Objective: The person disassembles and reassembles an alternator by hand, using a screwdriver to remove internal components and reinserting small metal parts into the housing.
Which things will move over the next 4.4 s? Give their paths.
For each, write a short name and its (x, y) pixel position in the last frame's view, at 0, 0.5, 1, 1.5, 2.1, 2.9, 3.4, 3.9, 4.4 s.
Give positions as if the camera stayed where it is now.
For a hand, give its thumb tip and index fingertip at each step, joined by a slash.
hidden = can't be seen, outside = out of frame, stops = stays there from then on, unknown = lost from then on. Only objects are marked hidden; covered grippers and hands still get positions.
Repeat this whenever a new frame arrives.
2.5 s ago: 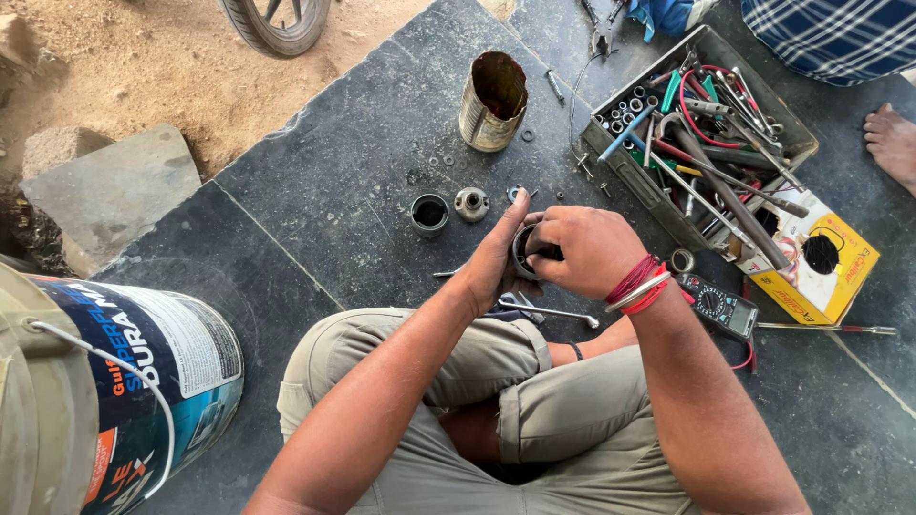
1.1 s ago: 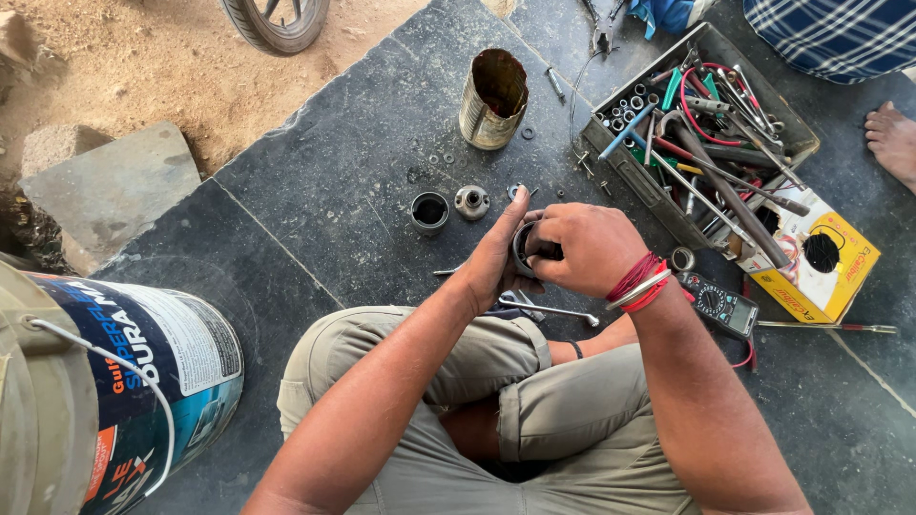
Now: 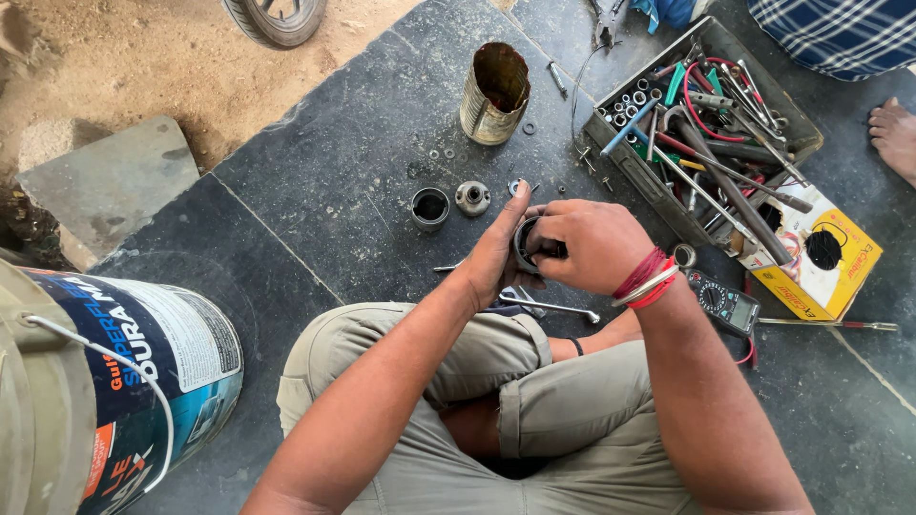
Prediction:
round metal motor housing: (534, 245) (533, 245) (533, 243) (534, 244) (516, 222) (470, 186) (456, 178) (474, 182) (492, 187)
yellow screwdriver with green handle: hidden hidden hidden hidden (532, 266) (536, 280) (573, 239) (708, 165) (753, 158)
left hand: (517, 187)/(560, 213) (518, 186)/(560, 215) (518, 185)/(558, 212) (517, 186)/(557, 213) (504, 202)/(525, 186) (458, 182)/(471, 152) (443, 174)/(454, 142) (470, 183)/(472, 147) (537, 211)/(491, 157)
right hand: (543, 262)/(539, 251) (538, 261)/(537, 252) (543, 261)/(541, 251) (534, 256)/(542, 244) (568, 277)/(563, 262) (551, 283)/(552, 266) (581, 257)/(581, 245) (697, 153)/(684, 124) (729, 166)/(796, 126)

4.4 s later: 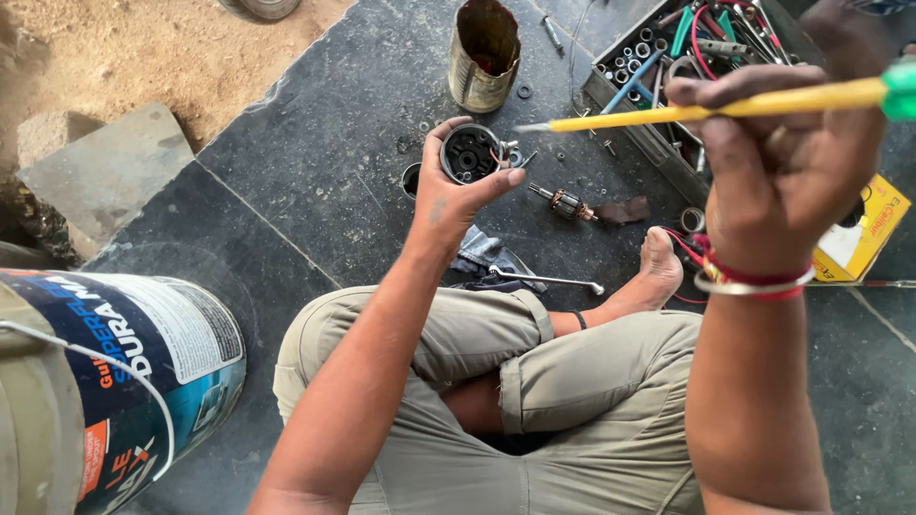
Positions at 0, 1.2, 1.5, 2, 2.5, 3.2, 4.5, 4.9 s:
round metal motor housing: (471, 154) (447, 153) (473, 164) (488, 175) (489, 176) (490, 177) (496, 180) (494, 184)
yellow screwdriver with green handle: (744, 107) (641, 170) (645, 146) (670, 146) (660, 131) (655, 133) (661, 135) (653, 128)
left hand: (519, 179)/(470, 122) (497, 155)/(439, 119) (513, 176)/(461, 131) (531, 192)/(480, 152) (535, 191)/(482, 153) (536, 192)/(483, 154) (541, 205)/(489, 156) (538, 208)/(488, 160)
right hand: (719, 118)/(797, 66) (612, 165)/(647, 142) (624, 152)/(659, 95) (629, 147)/(678, 84) (626, 137)/(696, 43) (623, 127)/(670, 57) (632, 140)/(690, 72) (623, 130)/(648, 90)

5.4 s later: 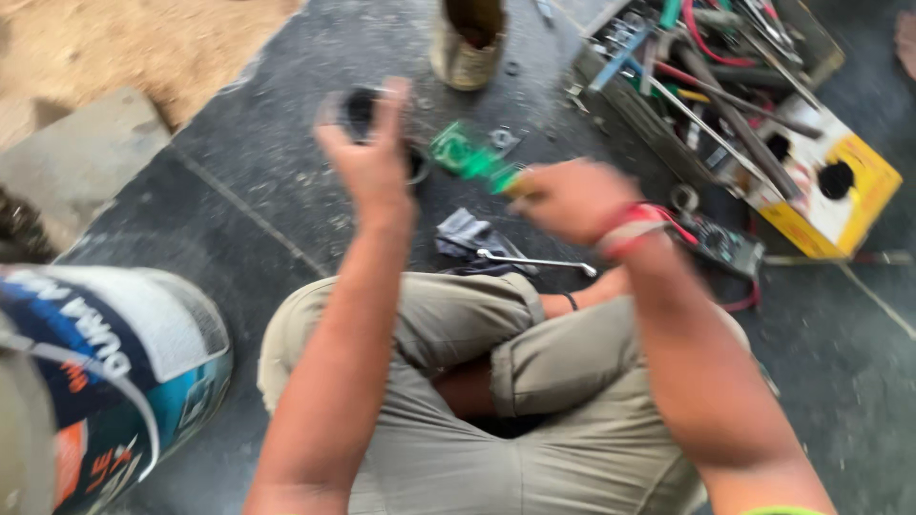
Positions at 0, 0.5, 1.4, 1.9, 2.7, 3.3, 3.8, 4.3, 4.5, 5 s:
round metal motor housing: (364, 114) (380, 130) (459, 191) (521, 234) (489, 200) (479, 195) (476, 192) (479, 192) (474, 189) (465, 185)
yellow screwdriver with green handle: (508, 179) (506, 229) stops
left hand: (390, 88)/(333, 90) (386, 100)/(377, 107) (422, 142)/(472, 163) (532, 184)/(545, 194) (466, 154)/(501, 166) (452, 151)/(489, 158) (449, 150)/(485, 157) (448, 155)/(484, 159) (444, 157)/(480, 159) (438, 154)/(473, 154)
right hand: (523, 211)/(516, 196) (616, 205)/(608, 196) (778, 305)/(774, 294) (541, 182)/(540, 164) (571, 179)/(582, 170) (581, 184)/(585, 178) (576, 184)/(583, 180) (519, 158)/(520, 151) (479, 174)/(483, 165) (470, 176)/(474, 169)

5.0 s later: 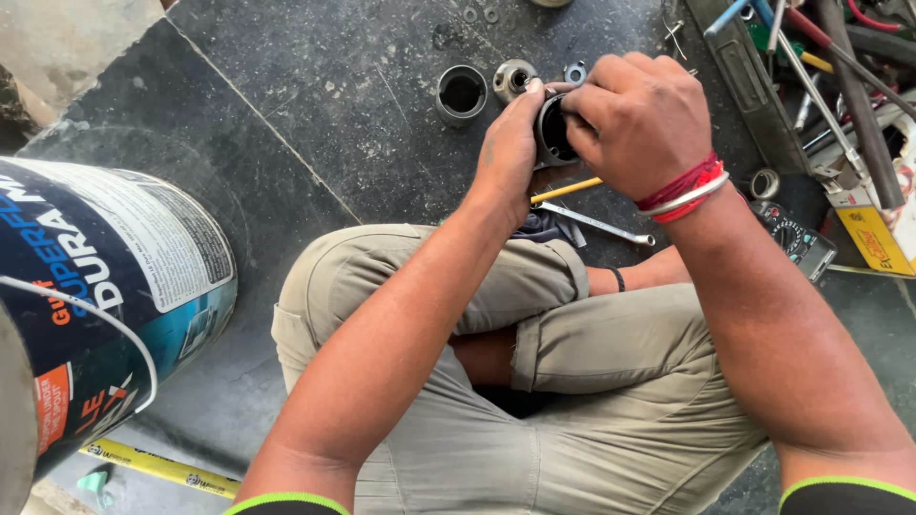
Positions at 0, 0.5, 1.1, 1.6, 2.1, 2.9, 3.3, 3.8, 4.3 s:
round metal motor housing: (557, 129) (560, 129) (563, 121) (564, 123) (594, 169) (591, 181) (590, 183) (590, 170) (586, 160)
small carbon brush with copper lead: hidden hidden hidden (650, 115) (629, 84) (593, 125) (593, 131) (595, 110) (591, 93)
left hand: (533, 84)/(574, 89) (536, 84)/(576, 90) (527, 73)/(575, 76) (536, 76)/(582, 78) (591, 113)/(621, 133) (590, 133)/(607, 151) (589, 136)/(605, 160) (583, 119)/(615, 140) (582, 99)/(614, 124)
right hand: (571, 123)/(579, 115) (573, 120)/(581, 115) (641, 97)/(620, 82) (651, 112)/(662, 97) (645, 85)/(640, 74) (608, 126)/(599, 115) (596, 123)/(593, 120) (604, 107)/(599, 99) (605, 91)/(598, 77)

